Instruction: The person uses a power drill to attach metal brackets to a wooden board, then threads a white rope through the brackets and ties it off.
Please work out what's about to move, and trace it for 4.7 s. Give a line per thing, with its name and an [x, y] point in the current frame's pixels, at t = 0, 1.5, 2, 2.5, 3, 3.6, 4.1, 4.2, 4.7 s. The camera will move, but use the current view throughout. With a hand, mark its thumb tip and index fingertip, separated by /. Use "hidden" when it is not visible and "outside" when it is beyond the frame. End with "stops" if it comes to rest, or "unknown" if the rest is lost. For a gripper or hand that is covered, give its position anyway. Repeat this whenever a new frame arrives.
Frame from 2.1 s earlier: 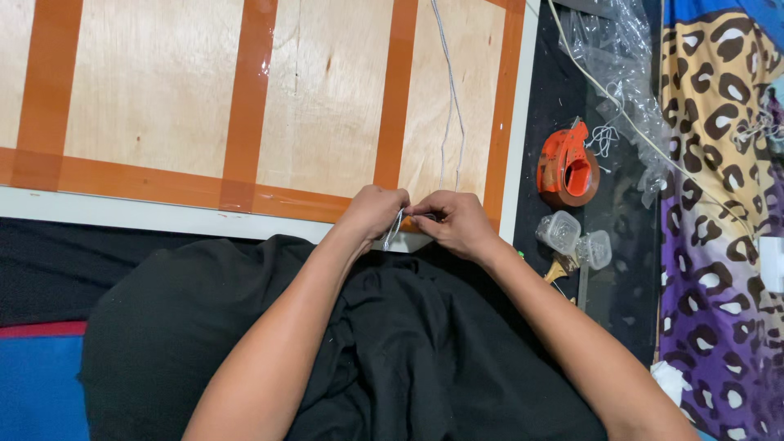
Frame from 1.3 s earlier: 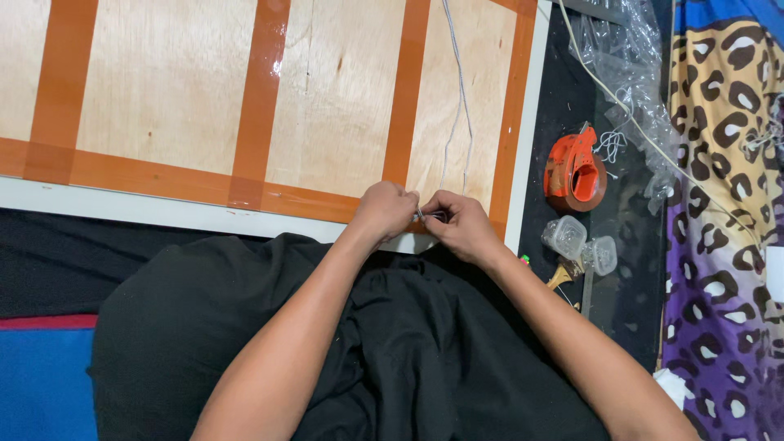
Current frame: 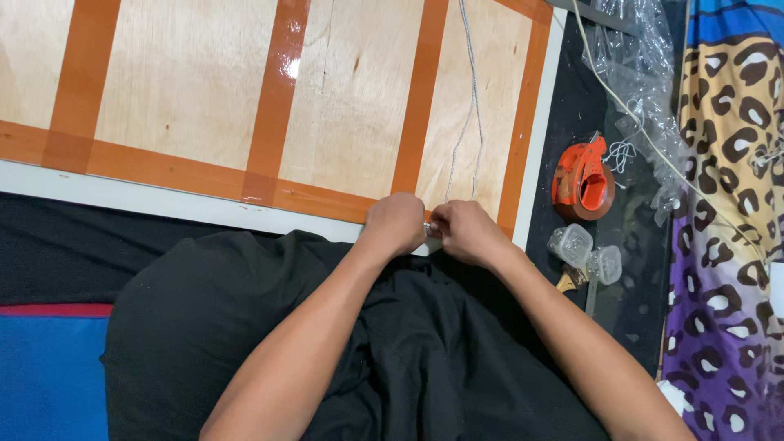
white rope: [428, 228] [419, 221] [423, 215] [422, 230] [428, 226] [421, 221] stops
left hand: [418, 229]/[411, 223] [407, 192]/[396, 207] [413, 231]/[411, 228] [412, 227]/[409, 224] [434, 235]/[411, 240] [415, 211]/[400, 224] [411, 221]/[401, 213] [415, 224]/[410, 221] [408, 221]/[407, 221]
right hand: [436, 226]/[435, 225] [425, 224]/[429, 227] [429, 220]/[431, 217] [430, 229]/[431, 233] [426, 225]/[428, 231] [427, 223]/[429, 220] [427, 220]/[428, 223] [428, 219]/[428, 223] [428, 220]/[426, 210]

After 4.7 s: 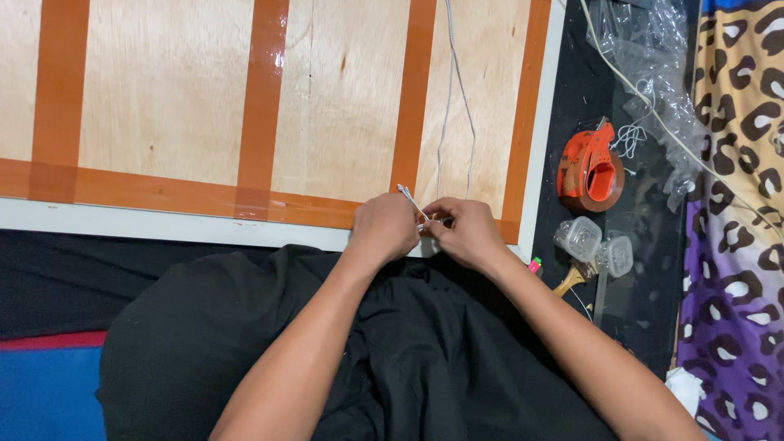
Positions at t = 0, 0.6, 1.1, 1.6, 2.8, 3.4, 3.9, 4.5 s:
white rope: [423, 219] [421, 228] [423, 232] [422, 224] [420, 217] [418, 237] [420, 231] [420, 224]
left hand: [409, 226]/[409, 226] [412, 227]/[407, 223] [430, 243]/[403, 238] [419, 216]/[398, 228] [414, 228]/[400, 225] [411, 232]/[399, 222] [418, 240]/[409, 237] [412, 220]/[403, 224]
right hand: [430, 224]/[428, 214] [434, 229]/[428, 225] [424, 227]/[423, 236] [425, 229]/[424, 227] [424, 223]/[427, 215] [425, 233]/[430, 238] [425, 227]/[426, 232] [422, 225]/[422, 227]

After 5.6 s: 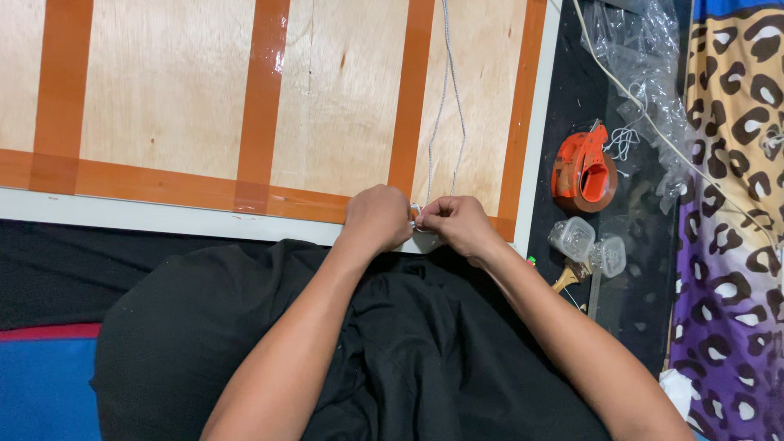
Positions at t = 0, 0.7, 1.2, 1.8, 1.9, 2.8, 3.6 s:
left hand: [406, 223]/[400, 221] [407, 225]/[402, 223] [405, 225]/[401, 221] [406, 227]/[402, 222] [405, 225]/[400, 222] [411, 223]/[400, 223] [425, 246]/[406, 238]

